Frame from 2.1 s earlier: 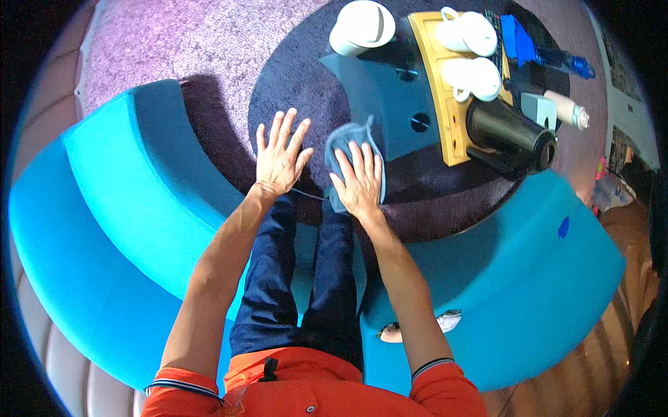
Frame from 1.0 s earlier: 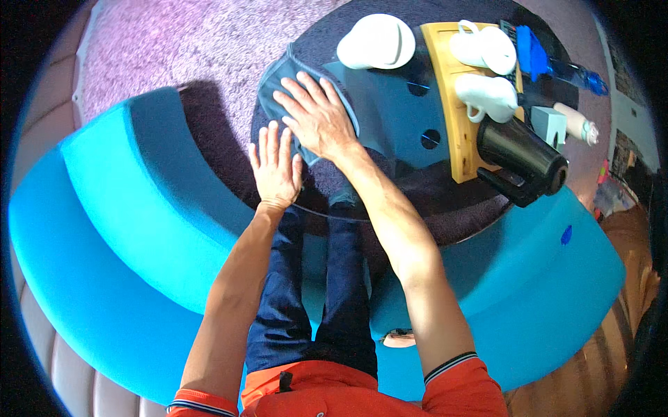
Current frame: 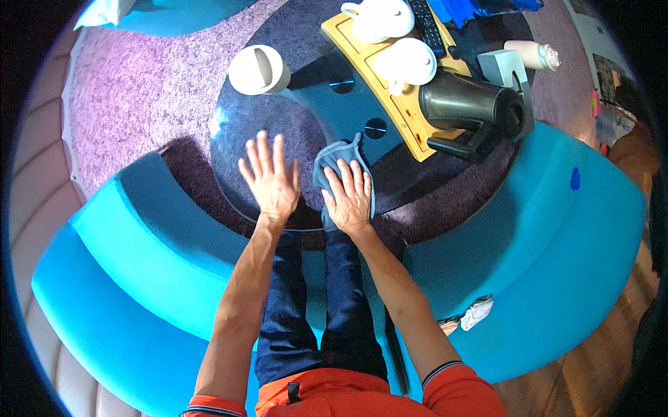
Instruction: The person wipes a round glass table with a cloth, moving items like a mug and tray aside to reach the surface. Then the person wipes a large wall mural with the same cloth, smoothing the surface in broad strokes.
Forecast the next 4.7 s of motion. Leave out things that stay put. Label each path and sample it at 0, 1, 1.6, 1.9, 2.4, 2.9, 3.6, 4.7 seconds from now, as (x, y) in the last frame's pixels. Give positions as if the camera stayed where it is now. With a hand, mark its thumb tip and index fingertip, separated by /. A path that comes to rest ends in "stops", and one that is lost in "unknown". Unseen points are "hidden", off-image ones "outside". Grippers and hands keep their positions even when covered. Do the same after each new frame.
blue-grey cleaning cloth: (342, 177) (335, 106) (372, 158) (351, 119) (341, 169) (340, 169) (359, 181) (360, 178)
right hand: (323, 193)/(327, 169) (316, 116)/(312, 91) (356, 170)/(359, 148) (332, 129)/(336, 105) (320, 183)/(320, 158) (315, 185)/(319, 159) (334, 187)/(348, 165) (342, 183)/(359, 163)

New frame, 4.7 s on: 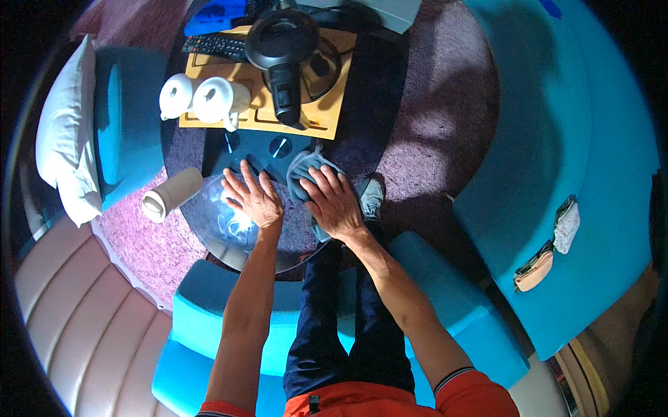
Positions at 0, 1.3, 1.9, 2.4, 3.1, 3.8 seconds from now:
blue-grey cleaning cloth: (318, 188) (359, 142) (374, 110) (358, 152) (269, 157) (235, 146)
left hand: (263, 173)/(242, 161) (288, 160)/(262, 143) (298, 163)/(258, 152) (293, 144)/(261, 138) (248, 195)/(225, 189) (258, 192)/(234, 186)
right hand: (308, 202)/(306, 178) (338, 145)/(350, 124) (352, 119)/(362, 96) (340, 159)/(351, 138) (265, 176)/(252, 157) (234, 162)/(219, 149)

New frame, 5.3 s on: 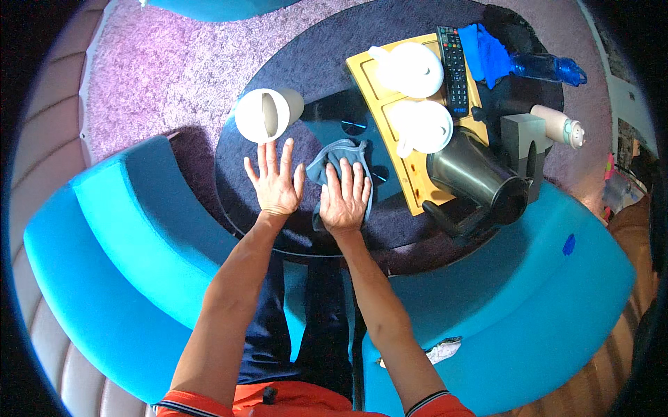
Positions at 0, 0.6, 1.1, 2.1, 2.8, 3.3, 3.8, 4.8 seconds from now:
blue-grey cleaning cloth: (340, 177) (341, 182) (342, 178) (279, 165) (326, 151) (329, 172) (337, 178) (337, 126)
white lidded travel mug: (268, 114) (268, 114) (268, 114) (268, 114) (268, 114) (268, 114) (283, 112) (288, 165)
left hand: (302, 166)/(290, 139) (303, 170)/(290, 141) (293, 178)/(289, 147) (258, 169)/(256, 140) (278, 140)/(269, 105) (282, 139)/(270, 103) (305, 128)/(282, 83) (269, 127)/(273, 100)
right hand: (325, 186)/(330, 166) (327, 189)/(331, 169) (323, 185)/(335, 166) (257, 174)/(263, 152) (299, 155)/(318, 135) (306, 178)/(324, 160) (314, 182)/(332, 163) (317, 152)/(315, 124)

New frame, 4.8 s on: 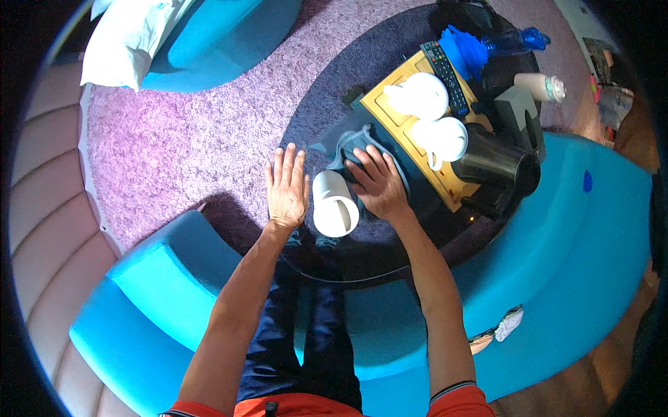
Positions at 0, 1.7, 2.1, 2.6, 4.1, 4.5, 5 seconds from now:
blue-grey cleaning cloth: (365, 158) (345, 86) (359, 73) (370, 65) (397, 41) (387, 46) (391, 48)
left hand: (304, 177)/(301, 152) (300, 204)/(320, 152) (295, 202)/(320, 154) (288, 184)/(315, 155) (282, 142)/(328, 122) (272, 122)/(320, 121) (268, 109)/(316, 115)
right hand: (355, 186)/(347, 162) (324, 84)/(356, 70) (337, 65)/(369, 56) (350, 57)/(383, 53) (376, 32)/(403, 27) (366, 40)/(390, 32) (373, 42)/(398, 37)

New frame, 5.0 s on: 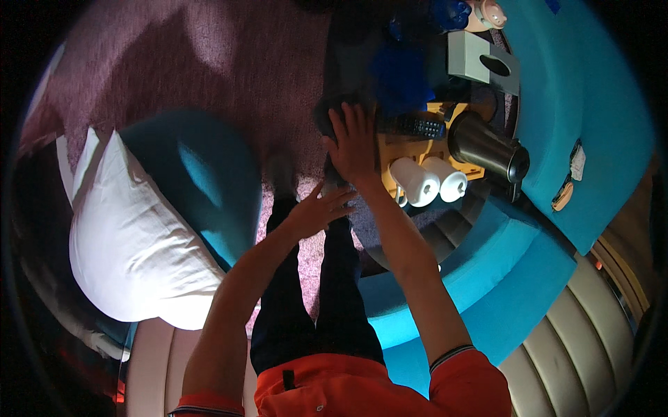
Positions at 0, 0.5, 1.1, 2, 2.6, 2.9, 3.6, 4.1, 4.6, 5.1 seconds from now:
blue-grey cleaning cloth: (341, 125) (339, 110) (339, 71) (348, 37) hidden hidden hidden hidden hidden hidden
left hand: (328, 231)/(355, 208) (330, 204)/(352, 186) (330, 205)/(348, 188) (302, 130)/(302, 86) unknown
right hand: (325, 135)/(333, 109) (319, 118)/(332, 91) (316, 77)/(328, 50) (334, 49)/(344, 25) unknown

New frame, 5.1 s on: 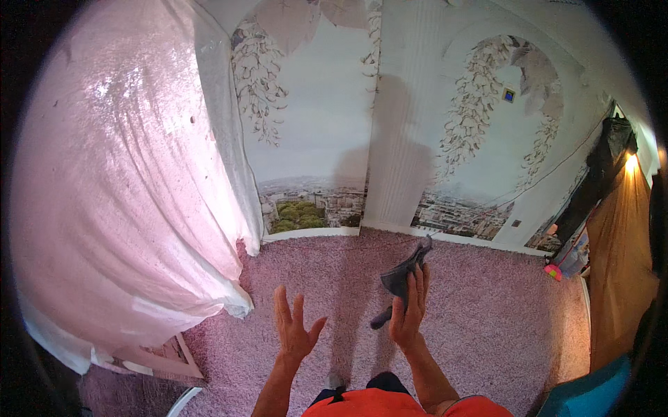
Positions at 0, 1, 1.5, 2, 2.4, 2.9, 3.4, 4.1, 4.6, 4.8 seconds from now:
blue-grey cleaning cloth: (401, 281) (370, 155) (359, 114) (362, 87) (364, 89) (364, 90) (362, 84) (365, 80) (367, 71) (366, 78)
left hand: (323, 319)/(301, 295) (321, 199)/(313, 173) (325, 137)/(321, 115) (337, 86)/(339, 73) stops
right hand: (397, 300)/(408, 274) (369, 165)/(374, 153) (357, 123)/(363, 113) (357, 95)/(363, 85) (351, 92)/(359, 83) (352, 95)/(356, 85) (349, 87)/(356, 77) (355, 83)/(361, 74) (356, 71)/(362, 62) (356, 79)/(362, 69)

